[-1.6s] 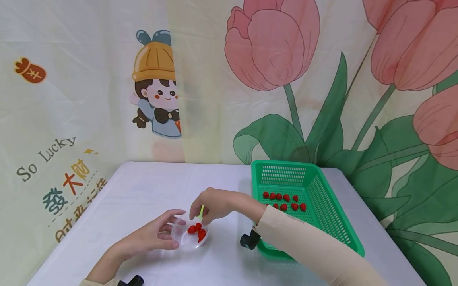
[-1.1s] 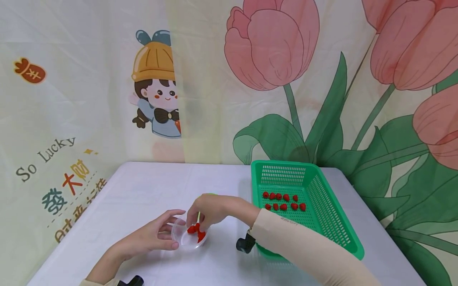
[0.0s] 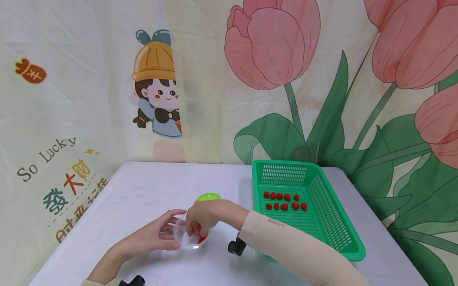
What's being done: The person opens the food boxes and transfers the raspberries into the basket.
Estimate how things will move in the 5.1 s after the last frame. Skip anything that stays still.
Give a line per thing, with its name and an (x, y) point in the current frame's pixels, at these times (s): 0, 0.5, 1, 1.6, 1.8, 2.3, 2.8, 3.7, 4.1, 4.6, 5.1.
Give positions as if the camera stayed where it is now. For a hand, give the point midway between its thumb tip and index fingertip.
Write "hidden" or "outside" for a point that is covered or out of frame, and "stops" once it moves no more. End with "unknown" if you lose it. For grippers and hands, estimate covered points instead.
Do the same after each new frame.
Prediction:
small red raspberry: hidden hidden hidden hidden hidden hidden (210, 219) (268, 199) (269, 207) (270, 212) (270, 216)
right hand: (186, 234) (186, 236) (187, 237) (188, 237) (189, 238) (186, 233) (198, 217) (255, 198) (258, 205) (259, 207) (257, 214)

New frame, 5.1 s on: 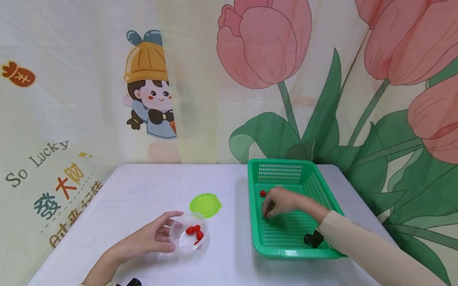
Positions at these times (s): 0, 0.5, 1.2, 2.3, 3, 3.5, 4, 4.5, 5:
right hand: (253, 213) (254, 217) (232, 208) (190, 221) (183, 228) (183, 232) (181, 237) (181, 240) (179, 242)

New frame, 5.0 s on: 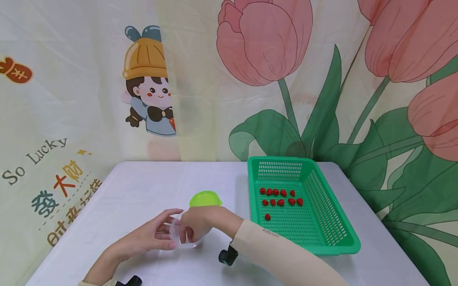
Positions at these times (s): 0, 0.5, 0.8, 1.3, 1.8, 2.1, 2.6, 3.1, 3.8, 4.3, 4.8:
red raspberry: hidden hidden hidden hidden (204, 218) (227, 206) (265, 198) (276, 211) (280, 217) stops
right hand: (179, 240) (183, 241) (185, 241) (183, 239) (192, 218) (215, 205) (251, 198) (263, 208) (264, 215) (264, 209) (231, 200)

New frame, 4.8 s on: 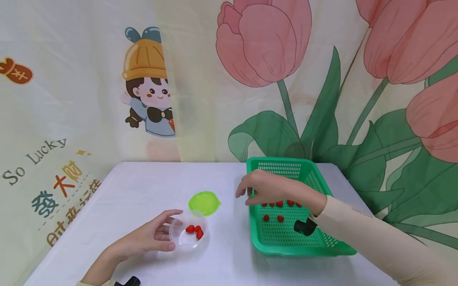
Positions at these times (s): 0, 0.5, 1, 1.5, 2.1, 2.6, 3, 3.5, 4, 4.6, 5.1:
red raspberry: (200, 234) (200, 234) (200, 234) (200, 234) hidden hidden hidden (193, 240) (191, 239) (198, 225) (239, 197)
right hand: (230, 201) (195, 215) (185, 222) (182, 229) (182, 236) (182, 238) (182, 239) (181, 243) (180, 244) (188, 224) (227, 197)

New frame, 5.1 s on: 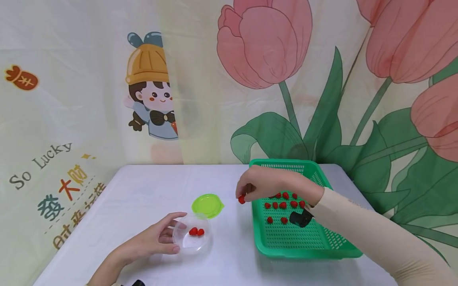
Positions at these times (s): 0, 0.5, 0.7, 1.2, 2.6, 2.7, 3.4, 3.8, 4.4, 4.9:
red raspberry: (242, 199) (282, 202) (290, 209) (291, 219) stops
right hand: (230, 199) (269, 201) (276, 207) (278, 216) (253, 198) (245, 196) (197, 213) (188, 223) (184, 230) (182, 235)

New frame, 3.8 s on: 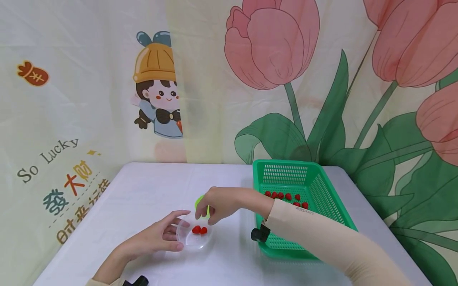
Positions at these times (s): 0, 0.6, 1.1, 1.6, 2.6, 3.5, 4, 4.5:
red raspberry: (203, 230) (203, 230) (203, 230) hidden hidden hidden (200, 241) (214, 223)
right hand: (192, 220) (188, 228) (186, 233) (186, 236) (189, 240) (189, 242) (188, 237) (202, 221)

